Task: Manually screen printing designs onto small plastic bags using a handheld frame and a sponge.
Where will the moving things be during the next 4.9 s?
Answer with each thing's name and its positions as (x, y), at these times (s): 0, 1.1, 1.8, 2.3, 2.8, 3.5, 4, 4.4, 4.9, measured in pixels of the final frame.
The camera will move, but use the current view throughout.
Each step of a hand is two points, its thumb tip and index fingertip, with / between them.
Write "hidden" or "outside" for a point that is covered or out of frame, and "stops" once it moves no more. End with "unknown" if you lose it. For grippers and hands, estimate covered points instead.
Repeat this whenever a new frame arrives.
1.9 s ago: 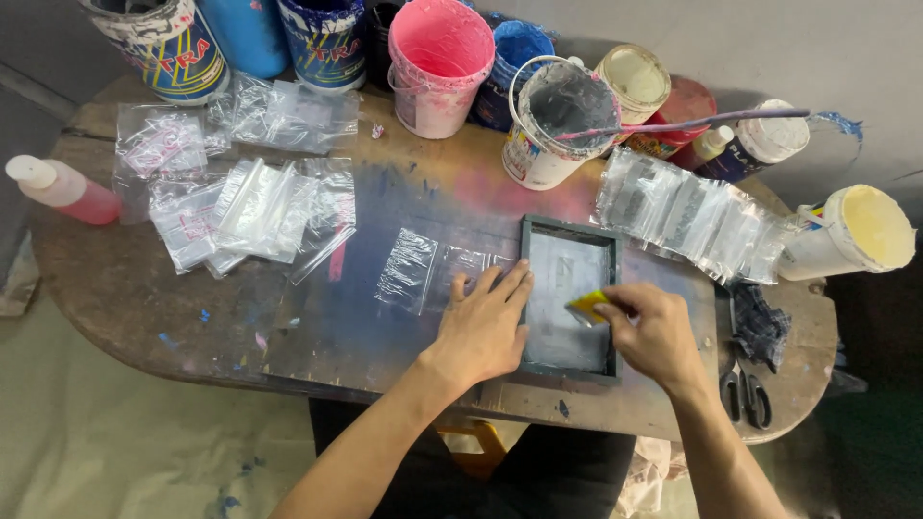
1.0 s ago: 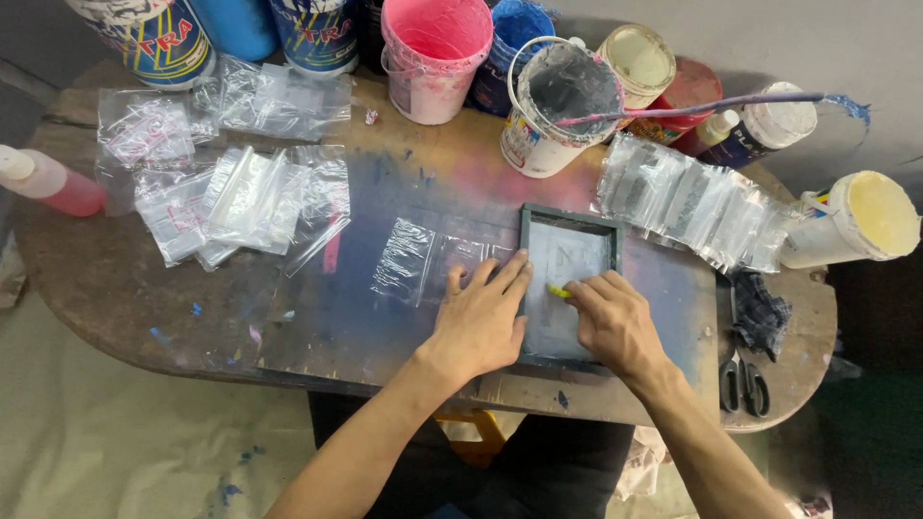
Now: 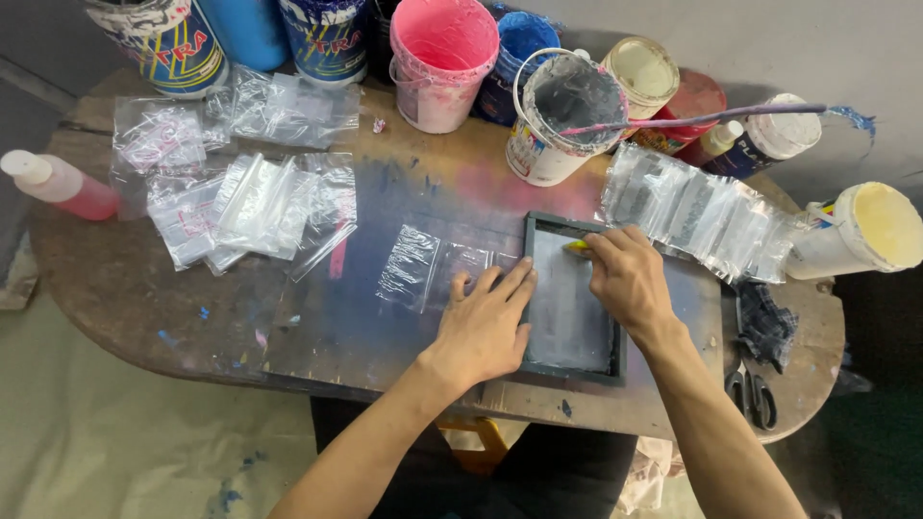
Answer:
small yellow sponge squeegee: (578, 247) (575, 259) (566, 313) (565, 352) (601, 344) (573, 320) (576, 252) (569, 260) (568, 321)
right hand: (590, 244)/(585, 243) (585, 257)/(583, 257) (576, 310)/(572, 314) (603, 357)/(574, 348) (613, 349)/(615, 342) (578, 329)/(573, 331) (588, 253)/(586, 254) (581, 258)/(577, 260) (581, 319)/(573, 325)

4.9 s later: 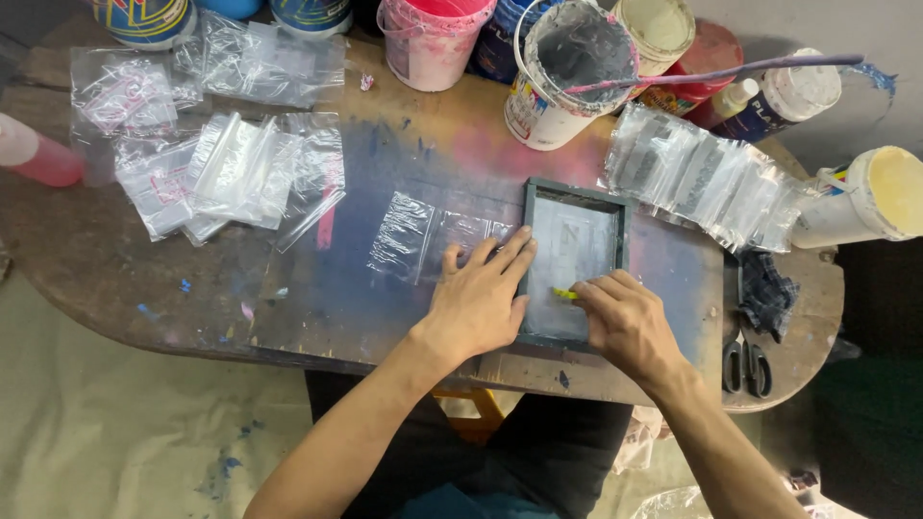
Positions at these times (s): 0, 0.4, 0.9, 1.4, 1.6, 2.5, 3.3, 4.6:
small yellow sponge squeegee: (567, 294) (564, 320) (592, 313) (618, 295) (616, 296) (616, 296) (620, 298) (622, 301)
left hand: (522, 299)/(533, 245) (522, 299)/(534, 245) (522, 298)/(534, 246) (519, 301)/(530, 250) (519, 300)/(530, 250) (522, 299)/(530, 243) (526, 302)/(516, 219) (527, 302)/(514, 221)
right hand: (580, 292)/(572, 298) (578, 318)/(572, 320) (602, 312)/(600, 309) (635, 297)/(637, 286) (628, 293)/(635, 283) (611, 324)/(619, 303) (615, 323)/(619, 310) (616, 325)/(621, 311)

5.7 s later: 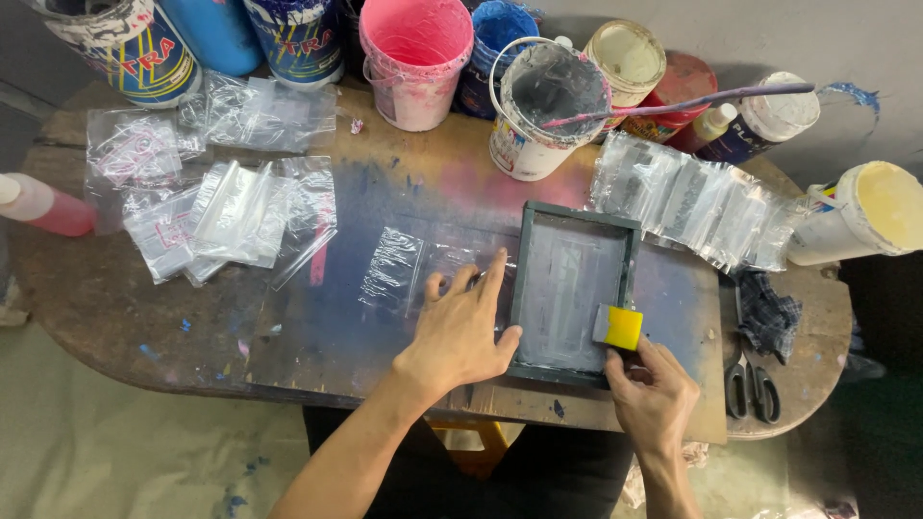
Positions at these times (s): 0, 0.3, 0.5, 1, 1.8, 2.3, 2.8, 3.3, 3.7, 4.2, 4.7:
dark rectangular screen printing frame: (573, 294) (576, 293) (578, 293) (615, 291) (640, 293) (518, 291) (511, 288) (505, 291) (511, 290) (525, 293) (523, 293)
small yellow sponge squeegee: (619, 327) (621, 329) (621, 329) (661, 333) (695, 336) (571, 319) stops
left hand: (519, 330)/(500, 251) (518, 329)/(499, 253) (518, 329)/(499, 253) (522, 310)/(499, 253) (505, 298)/(512, 275) (469, 286)/(459, 264) (457, 284)/(449, 267) (452, 288)/(441, 269) (459, 283)/(450, 264) (478, 285)/(468, 268) (477, 284)/(467, 268)
right hand: (612, 351)/(619, 342) (613, 353)/(623, 338) (614, 354)/(623, 340) (647, 362)/(666, 337) (681, 365)/(708, 336) (567, 348)/(568, 341) (556, 355)/(572, 316) (583, 325)/(589, 293) (585, 331)/(589, 289) stops

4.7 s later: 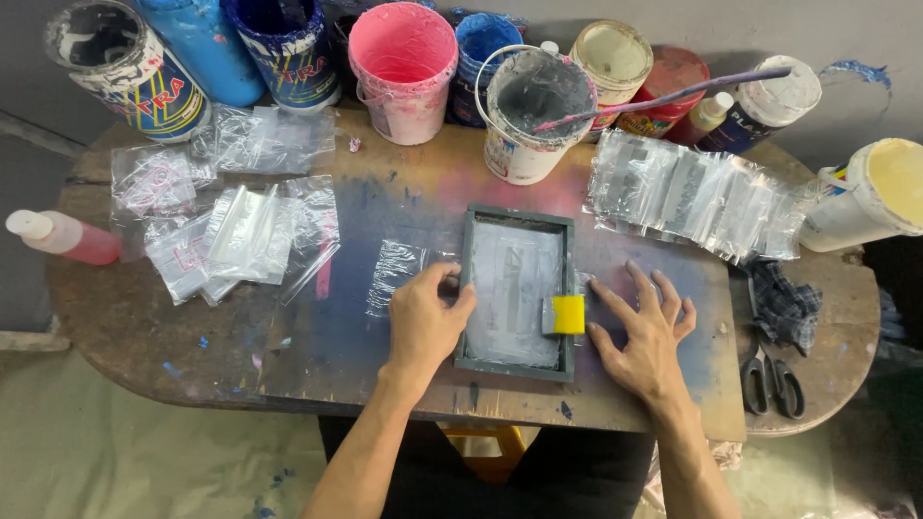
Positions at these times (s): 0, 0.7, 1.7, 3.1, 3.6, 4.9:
small yellow sponge squeegee: (564, 314) (564, 314) (564, 314) (555, 315) (508, 252) (476, 305)
left hand: (470, 288)/(460, 273) (472, 288)/(462, 273) (451, 284)/(457, 252) (455, 284)/(461, 254) stops
right hand: (590, 330)/(592, 286) (591, 329)/(593, 286) (583, 332)/(588, 287) (574, 315)/(587, 329) (526, 250)/(535, 245) (508, 307)/(504, 303)

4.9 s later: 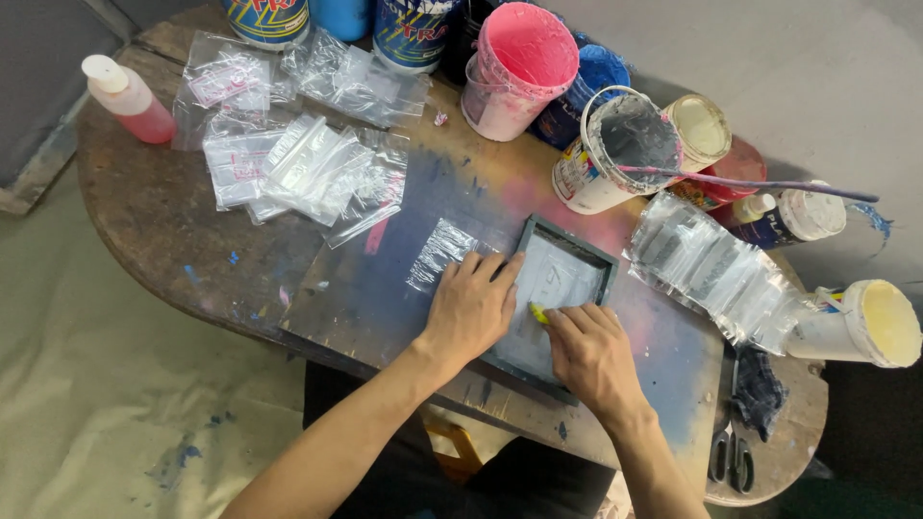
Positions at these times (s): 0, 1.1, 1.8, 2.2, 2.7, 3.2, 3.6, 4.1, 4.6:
small yellow sponge squeegee: (539, 313) (532, 349) (567, 267) (556, 271) (539, 345) (568, 284) (558, 277) (535, 352) (562, 261)
right hand: (548, 323)/(545, 318) (540, 359)/(537, 352) (571, 272)/(574, 268) (565, 278)/(560, 276) (549, 351)/(543, 349) (577, 287)/(576, 284) (570, 284)/(562, 279) (551, 360)/(538, 355) (574, 259)/(569, 259)

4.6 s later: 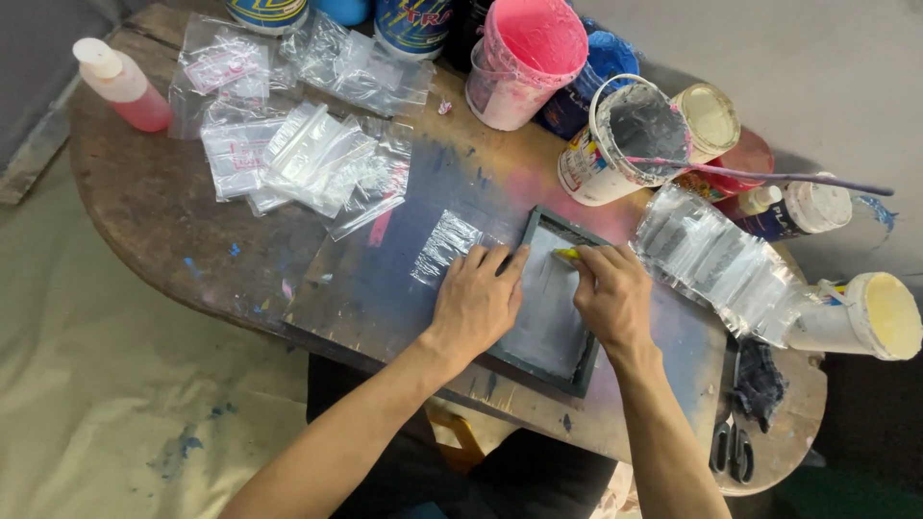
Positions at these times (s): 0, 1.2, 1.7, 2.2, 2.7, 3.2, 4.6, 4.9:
small yellow sponge squeegee: (568, 255) (569, 265) (545, 339) (566, 309) (548, 296) (541, 342) (552, 308) (547, 323)
right hand: (580, 253)/(575, 253) (582, 264)/(578, 265) (560, 343)/(549, 345) (580, 308)/(573, 312) (560, 298)/(550, 302) (553, 345)/(554, 341) (567, 311)/(558, 313) (560, 325)/(553, 328)

